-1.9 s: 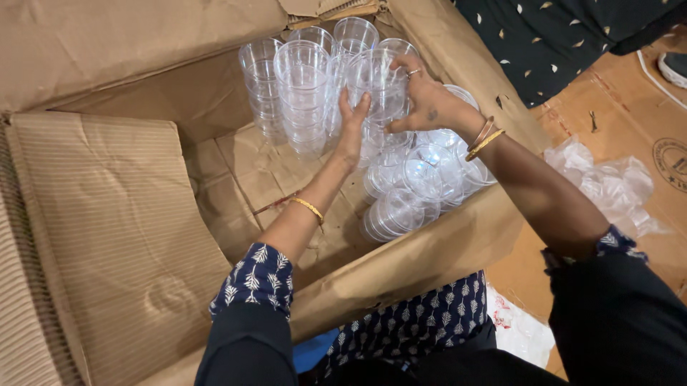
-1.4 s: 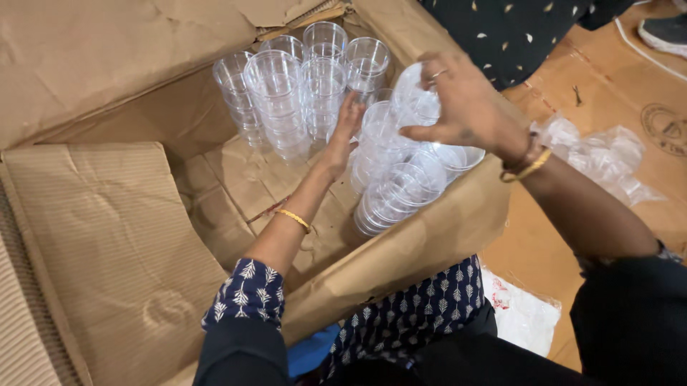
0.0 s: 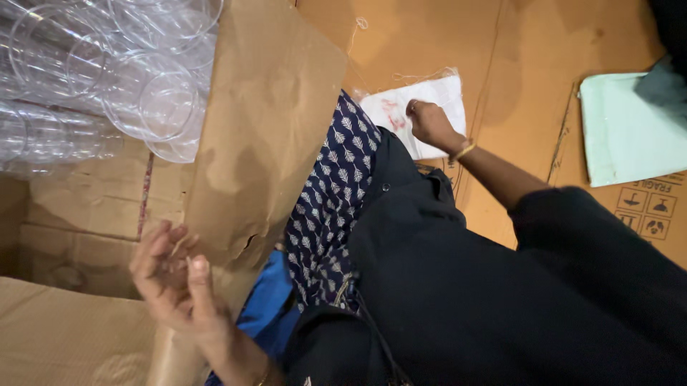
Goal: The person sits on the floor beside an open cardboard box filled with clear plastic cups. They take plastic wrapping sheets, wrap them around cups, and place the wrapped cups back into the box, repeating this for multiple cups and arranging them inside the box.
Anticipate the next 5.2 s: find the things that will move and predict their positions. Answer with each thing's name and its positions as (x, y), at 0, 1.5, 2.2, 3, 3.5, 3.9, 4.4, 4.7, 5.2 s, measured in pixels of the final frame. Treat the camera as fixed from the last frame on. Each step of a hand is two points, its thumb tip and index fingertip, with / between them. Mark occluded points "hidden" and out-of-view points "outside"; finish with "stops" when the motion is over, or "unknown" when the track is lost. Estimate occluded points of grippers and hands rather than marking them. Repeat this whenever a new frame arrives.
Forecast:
bunch of thin white plastic bags: hidden (427, 109) (449, 66) (458, 55) (358, 119) (295, 131) (307, 219) (301, 207) (283, 196)
packet of white bags with red print: (419, 116) (417, 118) (430, 82) (413, 120) stops
left hand: (199, 254)/(165, 240) (255, 248)/(239, 232) (282, 245)/(269, 226) (300, 238)/(291, 219) (325, 204)/(289, 153) (288, 198)/(287, 188) (297, 227)/(288, 208) (268, 234)/(258, 215) (279, 245)/(278, 231)
right hand: (415, 121)/(409, 116) (427, 96)/(427, 95) (469, 27)/(468, 30) (467, 20)/(469, 20) (381, 91)/(338, 92) (355, 75)/(337, 70) (309, 212)/(282, 192) (315, 187)/(306, 176) (312, 217)/(306, 205)

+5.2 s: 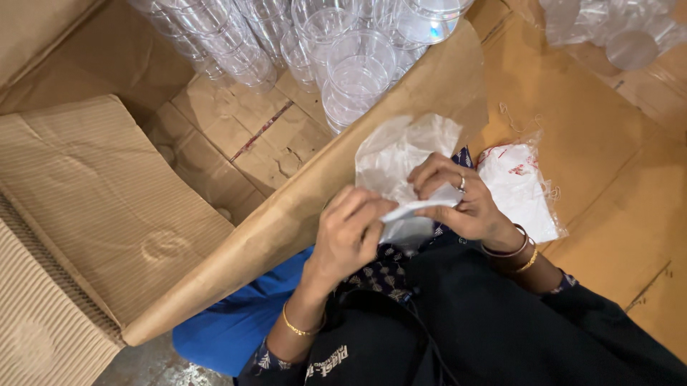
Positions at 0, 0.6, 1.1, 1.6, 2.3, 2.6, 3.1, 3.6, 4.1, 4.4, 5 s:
bunch of thin white plastic bags: (408, 182) (423, 192) (420, 161) (409, 152) (392, 147) (397, 152) (397, 157) (410, 152) (414, 168) (474, 153) (455, 48)
clear plastic cup: (429, 17) (429, 17) (429, 17) (429, 17) (429, 17) (429, 17) (429, 17) (429, 17) (429, 17) (429, 17) outside
left hand: (377, 219)/(389, 206) (387, 236)/(390, 218) (410, 173)/(397, 185) (365, 107)/(355, 102) (357, 139)/(354, 135) (365, 139)/(358, 132) (377, 141)/(366, 136) (391, 139)/(385, 134) (367, 120)/(374, 130) (388, 115)/(381, 103) outside
right hand: (416, 214)/(420, 200) (441, 227)/(427, 216) (395, 171)/(389, 156) (390, 122)/(382, 144) (390, 130)/(391, 113) (398, 129)/(414, 113) (398, 130)/(408, 121) (406, 130)/(421, 107) (412, 124)/(408, 115) (474, 119)/(495, 120) outside

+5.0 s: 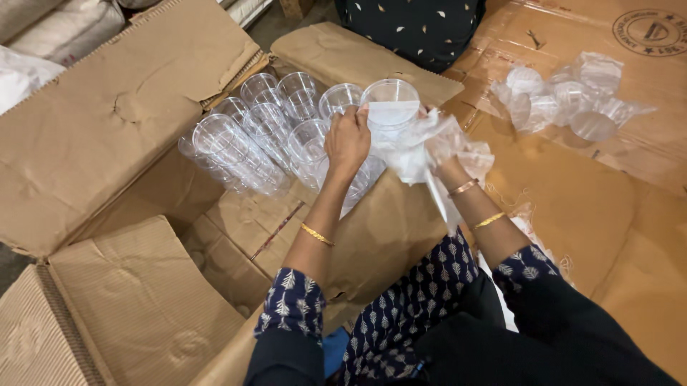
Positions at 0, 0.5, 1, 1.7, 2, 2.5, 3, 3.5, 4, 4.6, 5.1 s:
bunch of thin white plastic bags: (424, 150) (475, 165) (484, 180) (637, 167) (531, 161) (417, 264) (411, 266) (420, 263) (424, 264) (403, 268) (404, 257)
clear plastic cup: (390, 107) (391, 153) (424, 269) (537, 182) (528, 170) (512, 146) stops
left hand: (364, 106)/(358, 111) (349, 159)/(366, 141) (422, 260)/(429, 241) (407, 255)/(412, 240) (410, 245)/(409, 224) (391, 247)/(390, 248) (395, 258)/(388, 252) (396, 262)/(393, 259) (404, 267)/(400, 255) (356, 252)/(366, 266) (377, 260)/(371, 245)
right hand: (414, 117)/(419, 95) (442, 158)/(442, 149) (439, 187)/(444, 191) (570, 123)/(584, 120) (540, 144)/(555, 126) (407, 244)/(408, 239) (408, 247)/(425, 236) (415, 237)/(420, 231) (410, 245)/(416, 247) (405, 230)/(403, 235) (403, 238)/(411, 221)

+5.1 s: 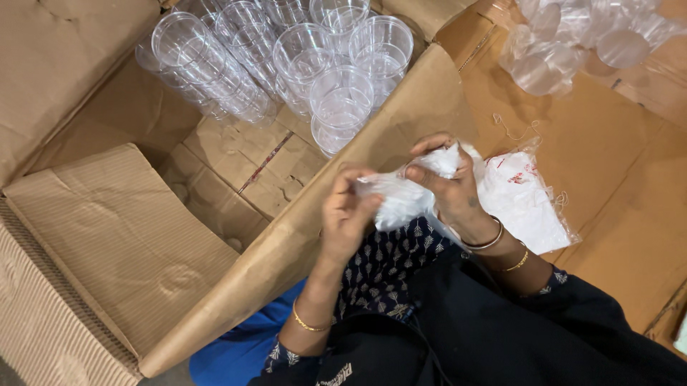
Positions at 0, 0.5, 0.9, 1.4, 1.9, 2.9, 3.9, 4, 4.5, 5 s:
bunch of thin white plastic bags: (410, 193) (416, 190) (405, 190) (407, 193) (402, 193) (401, 190) (415, 204) (429, 191) (410, 143) (482, 102)
clear plastic cup: (341, 96) (341, 96) (341, 96) (341, 96) (341, 96) (341, 96) (341, 96) (341, 96) (351, 94) (393, 221)
left hand: (380, 196)/(374, 179) (387, 199)/(386, 195) (366, 189)/(368, 192) (388, 189)/(386, 186) (369, 189)/(370, 187) (362, 187)/(356, 168) (327, 192)/(328, 181) (328, 191)/(328, 175) (331, 105)/(318, 98) (357, 220)/(391, 176)
right hand: (410, 172)/(420, 153) (410, 164)/(413, 174) (403, 168)/(404, 165) (411, 162)/(411, 172) (402, 162)/(399, 159) (403, 160)/(401, 161) (415, 176)/(442, 172) (425, 167)/(443, 159) (389, 103)/(390, 93) (427, 132)/(409, 120)

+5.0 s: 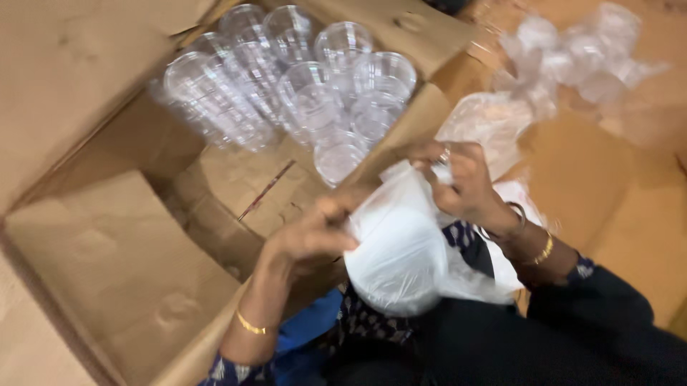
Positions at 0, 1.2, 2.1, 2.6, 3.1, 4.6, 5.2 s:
bunch of thin white plastic bags: (478, 139) (415, 218) (416, 217) (412, 231) (416, 218) (424, 130) (501, 140)
clear plastic cup: (397, 252) (545, 127) stops
clear plastic cup: (383, 80) (383, 80) (383, 80) (383, 80) (383, 80) (384, 80) (419, 193)
left hand: (361, 251)/(394, 207) (391, 199)/(384, 192) (378, 196)/(373, 196) (362, 199)/(370, 203) (351, 185)/(361, 195) (368, 95)/(350, 88) (373, 188)/(400, 154)
right hand: (426, 166)/(410, 155) (407, 182)/(412, 181) (425, 182)/(424, 183) (406, 192)/(403, 196) (417, 191)/(412, 189) (415, 117)/(419, 98) (445, 143)/(444, 147)

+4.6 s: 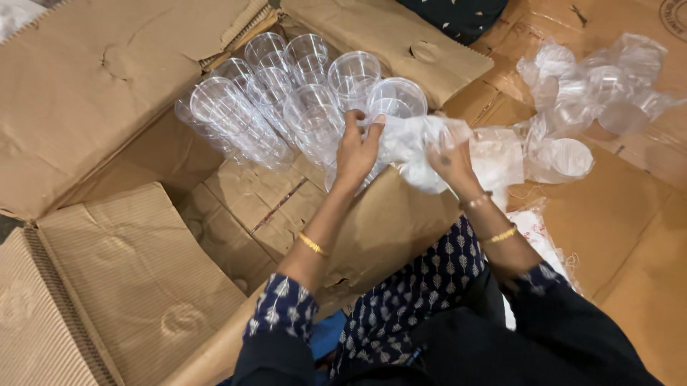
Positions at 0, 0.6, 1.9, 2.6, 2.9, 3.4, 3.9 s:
bunch of thin white plastic bags: (435, 155) (510, 172) (469, 190) (560, 163) (440, 236) (418, 251) (410, 247)
clear plastic cup: (395, 107) (421, 223) (440, 280) (600, 192) (674, 150) stops
left hand: (380, 120)/(363, 112) (378, 214)/(408, 181) (420, 253)/(435, 241) (389, 227)/(397, 221) (416, 239)/(409, 212) (396, 245)/(389, 234) (398, 246)/(388, 236)
right hand: (426, 142)/(431, 124) (453, 172)/(453, 175) (430, 179)/(428, 190) (578, 138)/(610, 122) (442, 224)/(457, 181) (410, 236)/(412, 235) (398, 236)/(396, 226)

